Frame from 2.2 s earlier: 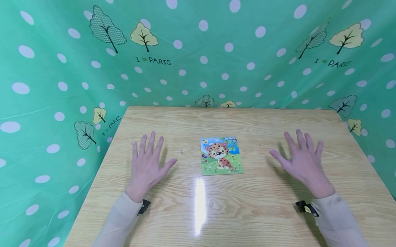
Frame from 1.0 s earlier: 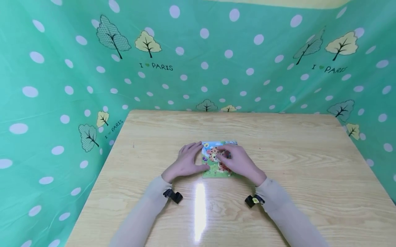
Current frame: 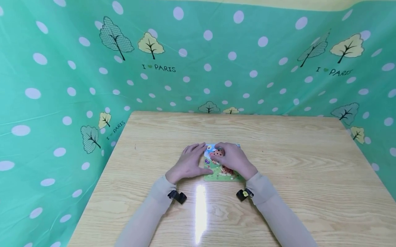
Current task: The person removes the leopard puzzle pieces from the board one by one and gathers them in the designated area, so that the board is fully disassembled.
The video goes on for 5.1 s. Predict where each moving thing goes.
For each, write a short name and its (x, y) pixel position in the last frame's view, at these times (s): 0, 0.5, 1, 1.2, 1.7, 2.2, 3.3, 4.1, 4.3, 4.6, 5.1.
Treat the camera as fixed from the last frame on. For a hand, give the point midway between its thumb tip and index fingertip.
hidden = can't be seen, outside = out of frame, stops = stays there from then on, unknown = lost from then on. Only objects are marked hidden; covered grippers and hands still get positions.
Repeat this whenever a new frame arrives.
puzzle piece with bee and leopard ear: (212, 151) (213, 151) (214, 151) (214, 151) (214, 151) (214, 148) (214, 148) (225, 148) (228, 147) (234, 147) (248, 147)
right hand: (210, 152) (210, 153) (210, 153) (211, 153) (212, 152) (212, 149) (214, 148) (225, 147) (228, 147) (236, 145) (250, 142)

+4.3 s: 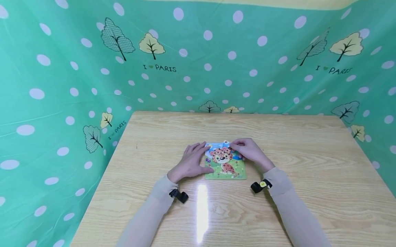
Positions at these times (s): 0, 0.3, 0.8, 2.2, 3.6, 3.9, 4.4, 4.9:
puzzle piece with bee and leopard ear: (228, 146) (235, 146) (248, 145) (277, 140) (277, 140) (276, 140) hidden hidden
right hand: (229, 146) (236, 144) (250, 141) (281, 136) (281, 135) (279, 135) (271, 136) (260, 138)

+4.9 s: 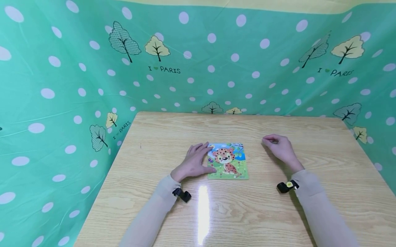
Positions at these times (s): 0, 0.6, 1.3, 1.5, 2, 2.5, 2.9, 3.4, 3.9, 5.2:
right hand: (262, 139) (247, 142) (228, 145) (222, 146) (216, 151) (216, 152) (216, 152) (217, 153) (216, 152) (219, 148)

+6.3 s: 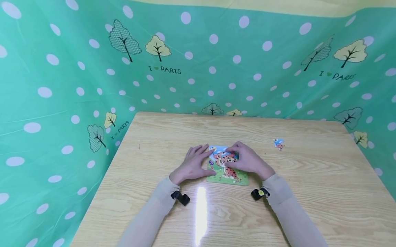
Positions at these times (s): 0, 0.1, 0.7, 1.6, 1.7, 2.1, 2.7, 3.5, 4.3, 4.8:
puzzle piece with leopard forehead: (230, 157) (231, 157) (234, 158) (239, 155) (240, 155) (243, 153) (254, 151) (270, 147) (286, 143) (295, 145)
right hand: (223, 159) (224, 159) (228, 161) (235, 156) (237, 156) (243, 154) (254, 153) (271, 148) (287, 143) (298, 146)

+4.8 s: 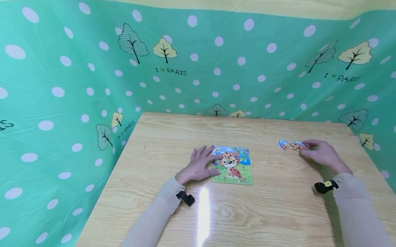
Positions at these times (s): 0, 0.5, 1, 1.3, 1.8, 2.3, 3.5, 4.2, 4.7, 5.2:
right hand: (302, 147) (302, 147) (300, 147) (301, 147) (290, 147) (276, 152) (240, 157) (236, 156) stops

